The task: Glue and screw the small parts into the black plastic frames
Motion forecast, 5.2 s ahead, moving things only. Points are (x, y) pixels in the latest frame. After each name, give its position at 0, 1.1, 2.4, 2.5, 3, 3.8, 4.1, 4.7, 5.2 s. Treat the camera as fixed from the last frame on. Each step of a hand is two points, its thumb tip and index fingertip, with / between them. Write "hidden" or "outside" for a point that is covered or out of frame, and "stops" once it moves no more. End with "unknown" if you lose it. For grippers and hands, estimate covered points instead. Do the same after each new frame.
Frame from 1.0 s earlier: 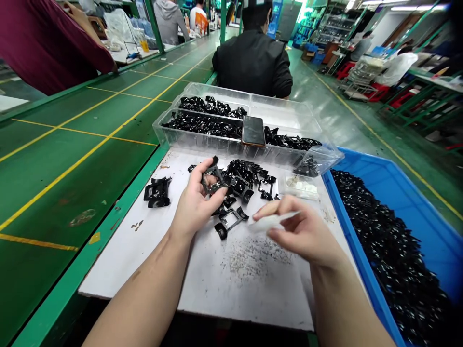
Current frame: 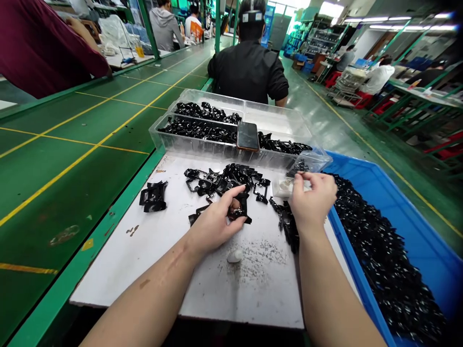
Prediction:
black plastic frame: (237, 205) (237, 204) (238, 206) (237, 206) (245, 213) (247, 214) (247, 213) (247, 214) (242, 210)
thin metal pick: (300, 177) (277, 214) (308, 177) (302, 177) hidden hidden hidden hidden hidden
left hand: (242, 218)/(244, 188) (243, 217)/(240, 183) (242, 216)/(241, 185) (241, 216)/(241, 185) (245, 225)/(254, 196) (249, 228)/(260, 201) (249, 228)/(260, 203) (249, 230)/(259, 202) (248, 226)/(250, 193)
right hand: (298, 176)/(297, 175) (279, 212)/(281, 211) (308, 179)/(304, 176) (300, 179)/(300, 176) (247, 211)/(247, 213) (249, 214)/(254, 215) (250, 217)/(250, 210) (254, 219)/(251, 211) (285, 195)/(277, 213)

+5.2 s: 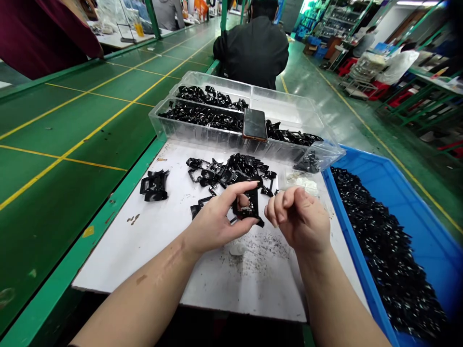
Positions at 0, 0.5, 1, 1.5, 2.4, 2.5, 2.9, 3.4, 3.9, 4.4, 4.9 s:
black plastic frame: (247, 202) (252, 206) (251, 205) (252, 208) (251, 205) (251, 206) (250, 206) (246, 204) (252, 214) (249, 210) (248, 207)
left hand: (253, 219)/(257, 184) (254, 220)/(264, 191) (251, 218)/(261, 188) (254, 223)/(268, 192) (251, 221)/(261, 187) (250, 222)/(262, 187) (254, 224)/(260, 184) (255, 222)/(256, 180) (260, 234)/(261, 184) (256, 230)/(258, 182) (253, 222)/(260, 188)
right hand: (296, 187)/(286, 207) (260, 200)/(260, 211) (262, 200)/(258, 208) (257, 205)/(260, 208) (256, 207)/(259, 202) (255, 207)/(259, 205) (259, 208)/(258, 200) (265, 206)/(260, 198) (265, 222)/(261, 202) (267, 222)/(264, 210) (256, 202)/(255, 212)

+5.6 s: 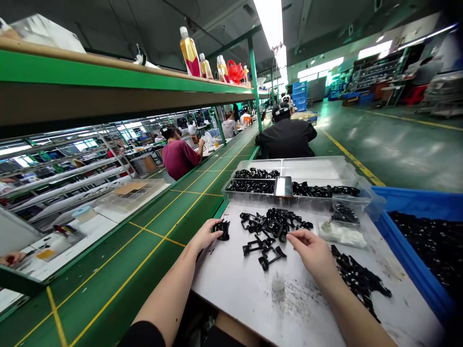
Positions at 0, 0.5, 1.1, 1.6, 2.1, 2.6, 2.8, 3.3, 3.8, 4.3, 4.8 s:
black plastic frame: (220, 230) (220, 232) (211, 237) stops
black plastic frame: (272, 257) (272, 257) (272, 257) (273, 252) (267, 237) (266, 232) (267, 233) (268, 235) (268, 233) (273, 236) (272, 232)
small black plastic strip: hidden hidden hidden hidden hidden (323, 248) (324, 241) (284, 240) (282, 238) (291, 236) (289, 231)
left hand: (223, 229)/(222, 222) (223, 233)/(225, 224) (213, 235)/(210, 230) (273, 262)/(277, 256) (267, 234)/(269, 229) (265, 226)/(264, 220) (266, 228)/(268, 223) (268, 229)/(273, 229) (268, 232)/(275, 226) (266, 227)/(274, 230) (271, 233)/(273, 226)
right hand: (287, 235)/(289, 238) (291, 232)/(293, 239) (291, 232)/(290, 239) (286, 243)/(285, 246) (312, 235)/(310, 233) (319, 249)/(319, 246) (315, 240)/(314, 231) (287, 238)/(291, 230) (286, 240)/(291, 239) (291, 244)/(286, 236) (296, 240)/(288, 232)

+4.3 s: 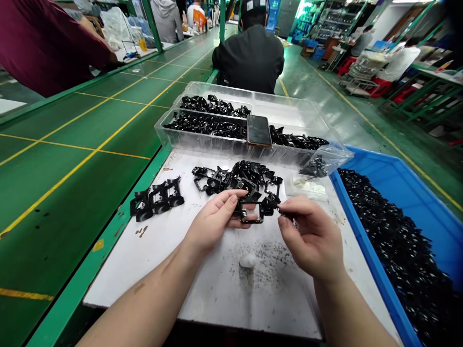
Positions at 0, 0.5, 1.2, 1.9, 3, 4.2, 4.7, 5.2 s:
white glue bottle: (247, 264) (247, 264) (247, 264) (247, 264) (247, 264) (247, 264) (247, 264) (309, 202)
black plastic frame: (253, 209) (253, 205) (257, 206) (258, 216) (254, 216) (258, 212) (240, 203) (244, 209)
small black plastic strip: (283, 209) (283, 203) (288, 200) (269, 215) (261, 213) (262, 202) (249, 198) (252, 205)
left hand: (241, 194)/(246, 195) (250, 204)/(248, 190) (250, 203)/(247, 188) (256, 213)/(256, 197) (246, 206)/(242, 196) (258, 229)/(255, 187) (246, 212)/(242, 186) (250, 222)/(250, 193)
right hand: (278, 218)/(278, 210) (291, 216)/(285, 207) (285, 205)/(290, 192) (263, 215)/(260, 209) (274, 217)/(271, 196) (259, 211)/(254, 212) (262, 265)/(251, 238) (307, 209)/(304, 195)

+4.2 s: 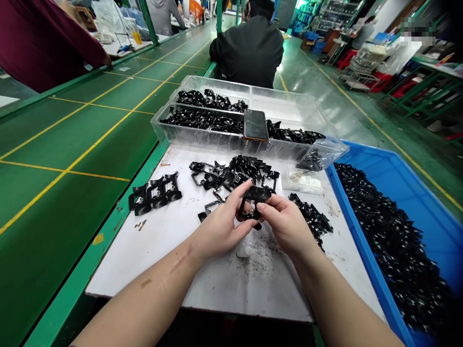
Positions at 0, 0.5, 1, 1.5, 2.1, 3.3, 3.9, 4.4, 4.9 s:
white glue bottle: (243, 254) (243, 254) (301, 194) (300, 204) (299, 218) (297, 219) (298, 220) (299, 219) (295, 228)
black plastic frame: (253, 204) (236, 196) (240, 202) (244, 207) (245, 208) (245, 208) (245, 208) (245, 208) (237, 200)
small black plastic strip: (258, 195) (245, 191) (248, 198) (251, 205) (252, 207) (252, 207) (252, 207) (252, 207) (244, 197)
left hand: (254, 221)/(251, 181) (242, 205)/(239, 180) (246, 214)/(246, 186) (249, 221)/(251, 190) (250, 223)/(253, 191) (249, 223)/(253, 190) (249, 222)/(253, 191) (249, 222)/(253, 191) (242, 214)/(242, 180)
right hand: (255, 204)/(250, 205) (257, 254)/(247, 229) (300, 200)/(297, 187) unknown

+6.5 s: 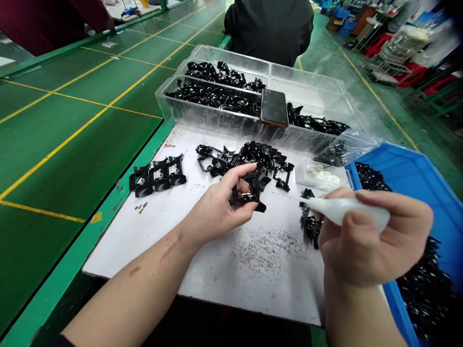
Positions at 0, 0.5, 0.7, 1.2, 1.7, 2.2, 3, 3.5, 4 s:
white glue bottle: (349, 212) (248, 246) (247, 246) (246, 250) stops
black plastic frame: (248, 190) (244, 187) (244, 188) (251, 194) (254, 197) (256, 201) (252, 194) stops
thin metal pick: hidden hidden hidden (332, 174) (393, 182) (311, 201) (300, 213) (371, 166) (341, 166)
small black plastic strip: (256, 187) (253, 184) (253, 185) (259, 192) (262, 195) (265, 200) (260, 193) stops
left hand: (251, 205)/(255, 167) (249, 199)/(251, 166) (249, 200)/(252, 169) (255, 208)/(259, 178) (256, 211)/(263, 181) (258, 216)/(267, 184) (256, 208)/(260, 174) (255, 209)/(260, 177) (256, 210)/(261, 178)
right hand: (341, 206)/(359, 191) (262, 254)/(248, 250) (258, 254)/(244, 247) (319, 170)/(325, 167) (390, 181)/(389, 175) (306, 204)/(313, 198) (299, 214)/(300, 213) (377, 166)/(373, 162) (337, 167)/(342, 163)

